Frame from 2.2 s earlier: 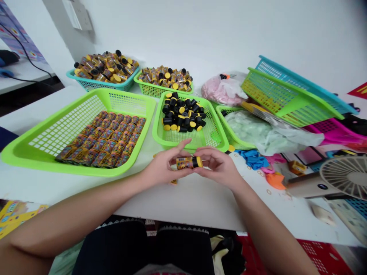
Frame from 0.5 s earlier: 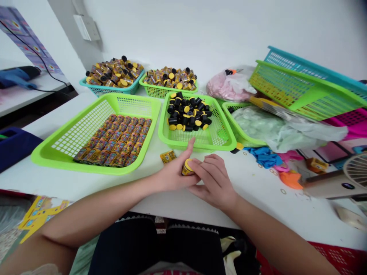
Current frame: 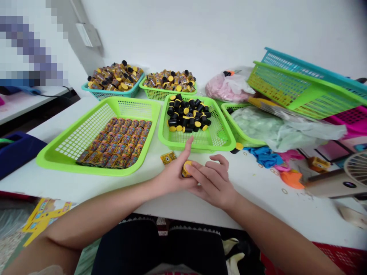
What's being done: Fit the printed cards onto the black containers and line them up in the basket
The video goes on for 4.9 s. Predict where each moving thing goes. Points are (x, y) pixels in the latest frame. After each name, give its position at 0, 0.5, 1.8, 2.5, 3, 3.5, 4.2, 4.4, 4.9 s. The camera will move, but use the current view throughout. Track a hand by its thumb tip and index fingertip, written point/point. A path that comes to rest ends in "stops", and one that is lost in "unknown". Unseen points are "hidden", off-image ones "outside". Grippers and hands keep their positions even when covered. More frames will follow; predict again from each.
black container with yellow cap and printed sleeve: (187, 169) (146, 126) (151, 118) stops
black container with yellow cap: hidden hidden (218, 137) (217, 140) (206, 157) (199, 161) (191, 156) stops
yellow printed card sleeve: hidden (178, 173) (182, 174) (196, 162) (193, 164) (189, 160) (190, 158) hidden hidden
left hand: (197, 179)/(192, 137) (156, 135)/(156, 132) (177, 187)/(183, 181) (203, 170)/(200, 166) (187, 166)/(191, 141) (199, 171)/(187, 133) (200, 164)/(177, 130) (202, 163)/(180, 130) (200, 166)/(197, 152)
right hand: (186, 179)/(182, 170) (200, 129)/(198, 122) (218, 141)/(220, 133) (215, 146)/(221, 135) (214, 154)/(206, 145) (204, 169)/(200, 154) (192, 167)/(192, 151) (194, 169)/(195, 154) (192, 170)/(190, 159)

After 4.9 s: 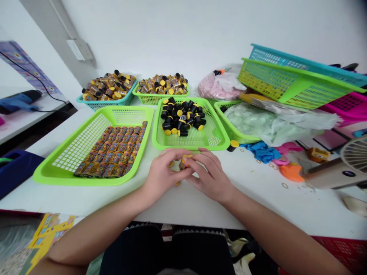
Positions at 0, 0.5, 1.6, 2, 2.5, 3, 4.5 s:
black container with yellow cap: (186, 162) (120, 115) (139, 125) stops
black container with yellow cap: hidden (184, 128) (224, 133) (223, 133) (209, 146) (205, 152) (194, 160)
yellow printed card sleeve: hidden (175, 178) (173, 177) (178, 177) (193, 169) (192, 158) (185, 163)
left hand: (194, 169)/(189, 156) (131, 118)/(132, 118) (169, 190)/(180, 186) (175, 182)/(187, 164) (199, 166)/(197, 166) (192, 161)/(195, 169) (195, 171)/(189, 148)
right hand: (186, 174)/(182, 164) (183, 133)/(182, 127) (221, 132)/(221, 127) (220, 133)/(222, 127) (208, 143)/(210, 135) (210, 143)/(209, 143) (190, 154)/(195, 153)

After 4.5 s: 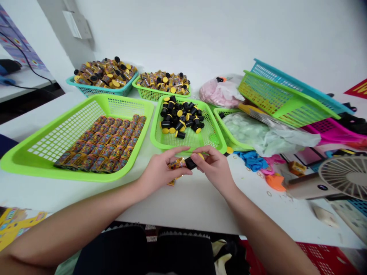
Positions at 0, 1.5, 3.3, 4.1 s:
black container with yellow cap: (194, 161) (197, 167) (189, 163) (179, 165)
yellow printed card sleeve: (181, 163) (185, 171) (179, 167) hidden
left hand: (193, 172)/(188, 149) (187, 180)/(189, 144) (194, 176)/(178, 133) (191, 169)/(170, 134)
right hand: (190, 155)/(194, 155) (202, 164)/(198, 154) (193, 172)/(189, 157) (177, 175)/(176, 161)

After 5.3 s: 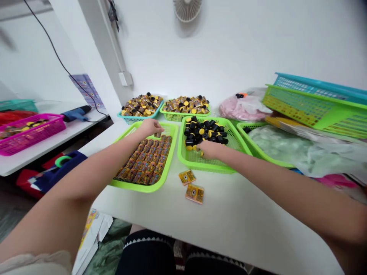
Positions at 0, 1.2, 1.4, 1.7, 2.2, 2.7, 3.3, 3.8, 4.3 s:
black container with yellow cap: hidden (240, 162) (241, 162) (235, 168) (235, 174) (228, 176) (225, 180) (220, 185) (216, 185)
yellow printed card sleeve: (195, 194) (194, 191) (198, 191) (214, 182) (215, 181) (213, 182) (209, 185) (205, 187) (206, 188)
left hand: (164, 131)/(160, 132) (190, 204)/(207, 200) (207, 196)/(215, 190) (220, 184)/(216, 185) (219, 179)/(217, 195) (215, 181)/(219, 175) (219, 187)/(221, 169) (217, 194)/(219, 167) (218, 192)/(222, 165)
right hand: (203, 156)/(198, 153) (241, 166)/(241, 154) (244, 166)/(242, 153) (244, 165)/(236, 158) (242, 169)/(234, 165) (233, 171)/(226, 170) (227, 173)/(222, 177) (218, 188)/(222, 180) (216, 191)/(214, 178)

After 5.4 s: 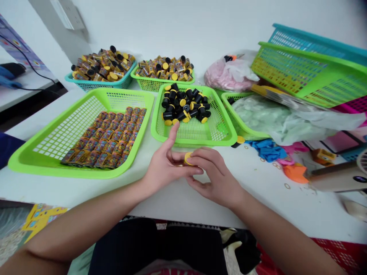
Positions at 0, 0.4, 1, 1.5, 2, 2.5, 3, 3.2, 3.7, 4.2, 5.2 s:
black container with yellow cap: (187, 160) (184, 165) (180, 170) (173, 160) (115, 103) hidden hidden hidden hidden hidden hidden
black container with yellow cap: hidden hidden hidden hidden hidden (192, 120) (210, 142) (207, 145) (214, 140) (206, 154) (195, 161)
yellow printed card sleeve: hidden hidden hidden hidden (173, 170) (173, 170) (172, 171) (171, 167) (190, 163) (192, 160) (186, 162)
left hand: (202, 170)/(170, 124) (203, 179)/(186, 134) (201, 185)/(188, 131) (180, 167)/(179, 148) (120, 102)/(113, 100) (126, 101)/(125, 93) (171, 186)/(192, 182) (167, 184)/(185, 174) (203, 173)/(200, 169) (189, 163)/(189, 137) (198, 171)/(184, 127)
right hand: (190, 172)/(187, 160) (185, 180)/(183, 162) (183, 185)/(179, 170) (184, 169)/(187, 144) (185, 117)/(178, 119) (192, 125)/(187, 118) (211, 149)/(211, 136) (210, 151)/(210, 139) (219, 144)/(216, 132) (215, 151)/(207, 141) (198, 168)/(195, 154)

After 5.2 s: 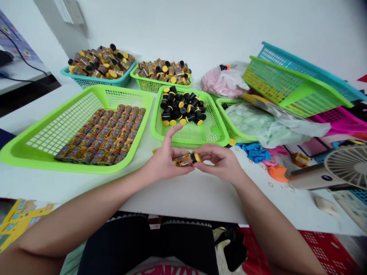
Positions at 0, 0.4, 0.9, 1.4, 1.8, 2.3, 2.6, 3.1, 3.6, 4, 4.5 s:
black container with yellow cap: (192, 159) (192, 164) (189, 160) (179, 168) (173, 156) (106, 102) hidden hidden hidden hidden hidden
black container with yellow cap: hidden hidden hidden hidden hidden hidden (193, 124) (211, 134) (210, 141) (208, 142) (197, 149)
yellow printed card sleeve: hidden hidden hidden hidden hidden (172, 169) (172, 169) (170, 167) (169, 164) (184, 162) (183, 160)
left hand: (194, 168)/(183, 127) (194, 175)/(188, 134) (195, 171)/(182, 132) (198, 180)/(193, 144) (178, 159)/(177, 147) (113, 100)/(111, 98) unknown
right hand: (194, 166)/(192, 153) (197, 173)/(191, 157) (184, 184)/(182, 153) (181, 180)/(177, 168) (183, 168)/(183, 157) (192, 120)/(186, 120) (194, 127)/(190, 124) (205, 141)/(212, 131) (206, 147)/(211, 138) (208, 145)/(206, 130) (206, 142)/(201, 161)

